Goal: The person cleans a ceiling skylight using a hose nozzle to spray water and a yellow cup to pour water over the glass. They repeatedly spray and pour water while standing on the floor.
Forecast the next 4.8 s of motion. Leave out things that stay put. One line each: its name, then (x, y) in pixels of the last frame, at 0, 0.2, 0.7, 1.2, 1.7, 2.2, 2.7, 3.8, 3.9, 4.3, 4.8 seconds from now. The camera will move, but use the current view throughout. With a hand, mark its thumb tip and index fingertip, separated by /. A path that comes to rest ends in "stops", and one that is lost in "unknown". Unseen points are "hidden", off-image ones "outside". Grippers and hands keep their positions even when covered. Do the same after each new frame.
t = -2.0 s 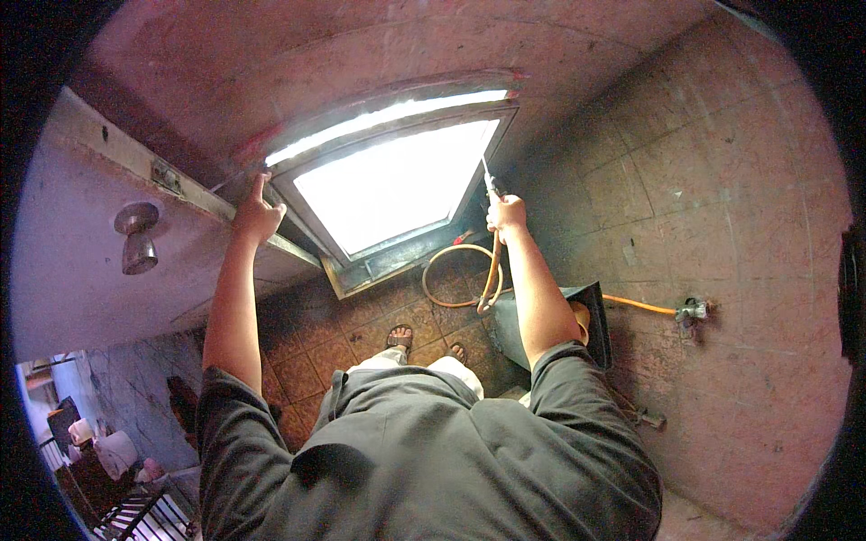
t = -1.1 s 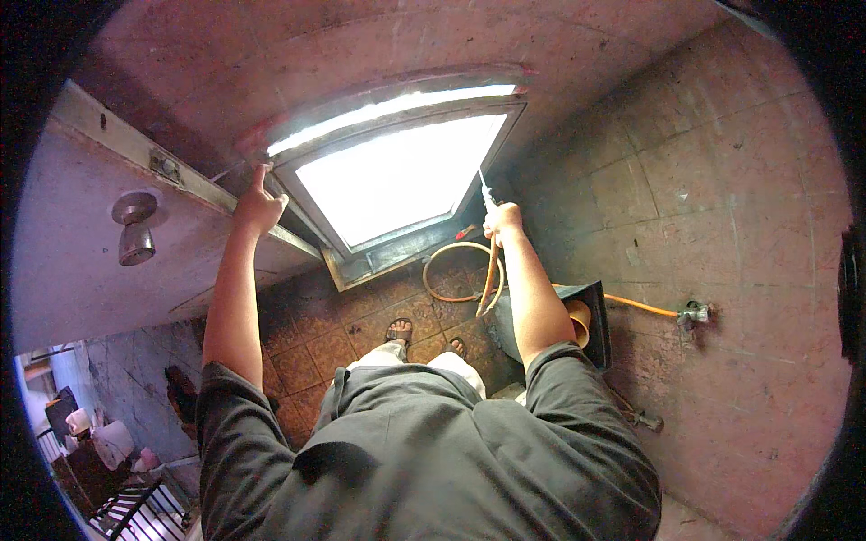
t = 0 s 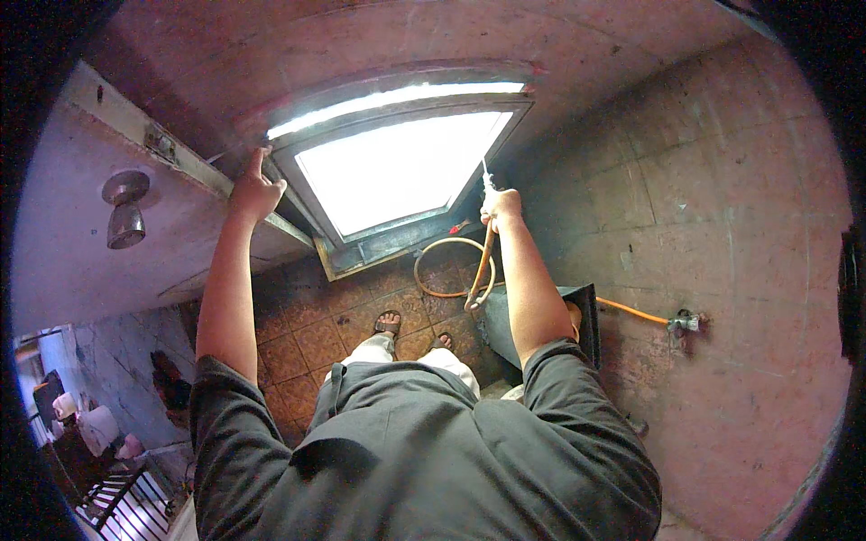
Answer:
spray nozzle with orange hose: (490, 191) (489, 191) (485, 195) (484, 213) (482, 233) (478, 241) (443, 265) (460, 276) (455, 281) (428, 282) (431, 282)
right hand: (484, 178)/(488, 197) (483, 180)/(487, 196) (480, 184)/(482, 202) (480, 201)/(481, 221) (477, 222)/(479, 239) (475, 241)/(473, 245) (440, 268)/(444, 272) (458, 283)/(464, 288) (455, 283)/(463, 291) (432, 288)/(439, 289) (428, 283)/(434, 288)

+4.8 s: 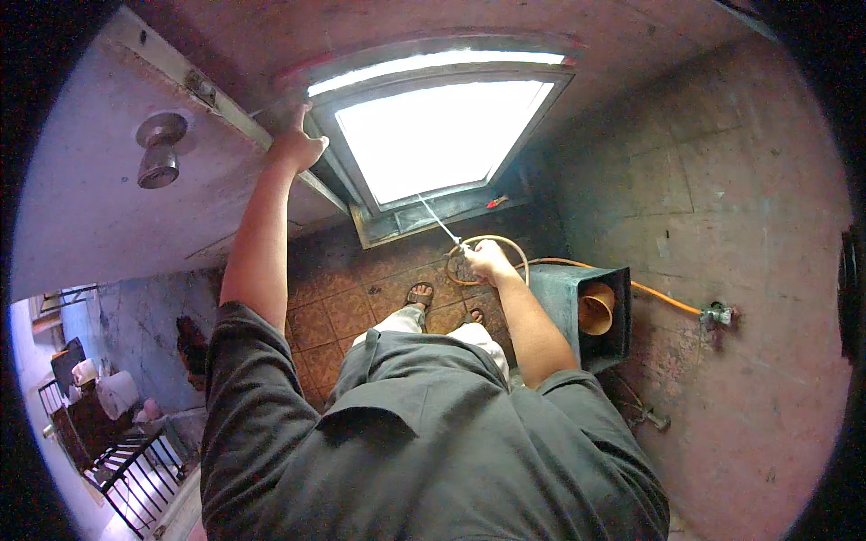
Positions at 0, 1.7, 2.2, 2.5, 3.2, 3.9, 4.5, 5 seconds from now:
spray nozzle with orange hose: (467, 250) (446, 231) (474, 198) (478, 187) (407, 177) (346, 160) (353, 166) (356, 178)
left hand: (322, 137)/(305, 103) (314, 148)/(298, 117) (313, 139)/(298, 110) (312, 139)/(297, 108) (306, 146)/(301, 106) (309, 150)/(309, 108) stops
right hand: (464, 251)/(470, 257) (450, 236)/(458, 238) (483, 207)/(488, 205) (496, 205)/(500, 192) (408, 194)/(417, 181) (344, 173)/(360, 161) (353, 178)/(366, 173) (359, 190)/(369, 187)

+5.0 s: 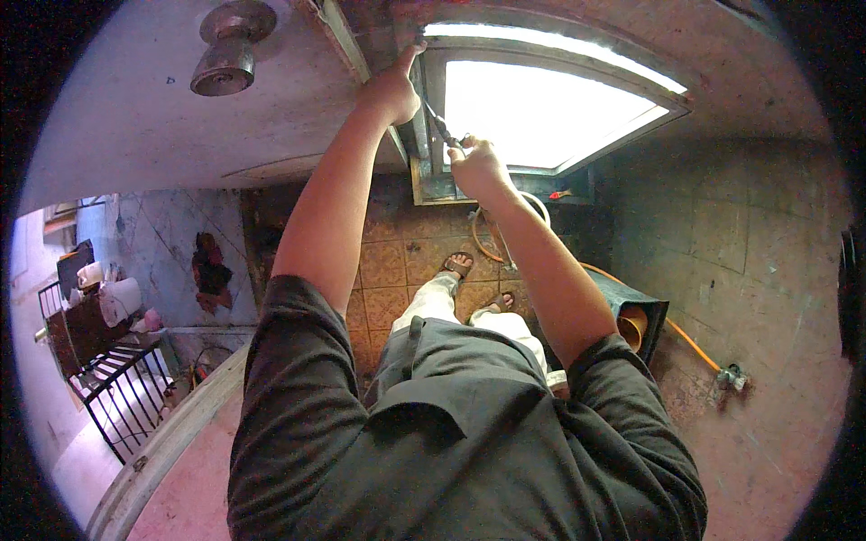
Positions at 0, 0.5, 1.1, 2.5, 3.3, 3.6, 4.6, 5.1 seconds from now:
spray nozzle with orange hose: (448, 138) (451, 145) (454, 156) (470, 198) (567, 192) (585, 221) (552, 218) (542, 217)
left hand: (408, 93)/(416, 48) (403, 95)/(415, 49) (403, 93)/(416, 48) (401, 94)/(410, 48) (391, 89)/(405, 49) (388, 90)/(405, 43) (390, 86)/(406, 41) (396, 85)/(407, 42)
right hand: (449, 152)/(459, 151) (451, 155)/(462, 154) (456, 165)/(467, 168) (470, 203)/(480, 207) (566, 213)/(571, 207) (581, 226)/(584, 223) (549, 217)/(552, 231) (537, 219)/(537, 233)

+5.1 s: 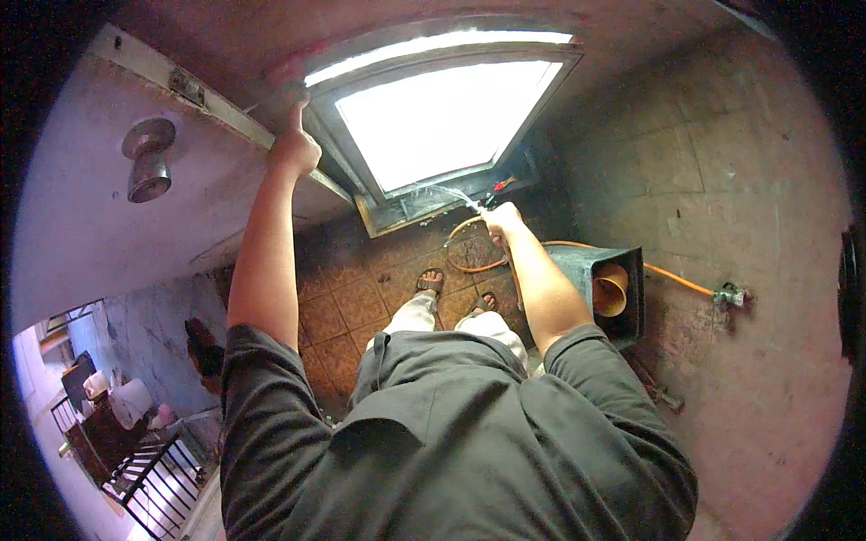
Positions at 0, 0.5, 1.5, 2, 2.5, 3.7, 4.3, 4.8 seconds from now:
spray nozzle with orange hose: (483, 211) (499, 210) (532, 195) (561, 151) (564, 148) (575, 144) (576, 137) (566, 134)
left hand: (304, 138)/(301, 97) (304, 138)/(301, 96) (328, 138)/(313, 98) (553, 164)/(563, 196) (553, 167)/(561, 189) (567, 162)/(569, 196) (567, 159)/(573, 193) (559, 160)/(567, 189)
right hand: (479, 214)/(484, 228) (496, 210)/(499, 222) (527, 201)/(528, 213) (563, 157)/(555, 162) (563, 154)/(558, 154) (571, 151)/(568, 151) (572, 147)/(568, 146) (565, 147)/(562, 145)

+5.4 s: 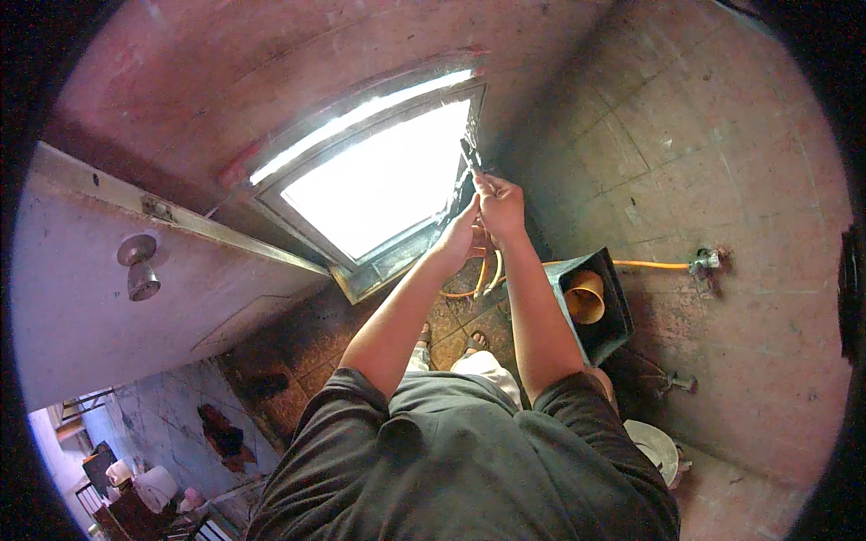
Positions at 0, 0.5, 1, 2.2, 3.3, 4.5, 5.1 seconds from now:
spray nozzle with orange hose: (474, 165) (483, 167) (472, 161) (472, 163) (467, 163) (452, 164) (410, 170)
left hand: (473, 194)/(492, 218) (481, 195)/(497, 217) (471, 193)/(489, 213) (472, 193)/(491, 214) (467, 193)/(487, 218) (453, 195)/(475, 209) (416, 197)/(443, 212)
right hand: (477, 181)/(475, 181) (484, 179)/(482, 180) (473, 177)/(474, 176) (474, 178)/(473, 177) (469, 179)/(470, 178) (457, 179)/(456, 177) (416, 180)/(417, 177)

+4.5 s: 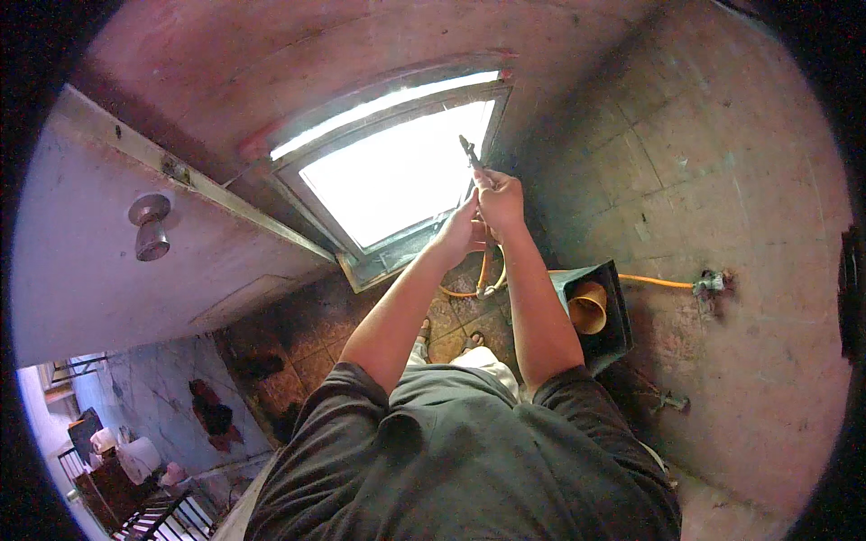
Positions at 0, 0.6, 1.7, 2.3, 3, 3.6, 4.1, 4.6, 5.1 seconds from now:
spray nozzle with orange hose: (474, 160) (432, 161) (408, 158) (384, 157) (345, 171) (322, 174) (308, 179) (297, 183) (295, 186)
left hand: (473, 190)/(492, 207) (436, 187)/(460, 206) (410, 187)/(435, 199) (387, 187)/(416, 195) (352, 198)/(382, 203) (328, 200)/(358, 198) (322, 210)/(344, 202) (305, 214)/(330, 211) (298, 221)/(323, 214)
right hand: (477, 175)/(476, 174) (437, 171)/(437, 169) (416, 180)/(416, 172) (396, 179)/(397, 173) (354, 188)/(356, 182) (328, 183)/(333, 180) (313, 192)/(318, 187) (297, 201)/(306, 192) (291, 205)/(303, 193)

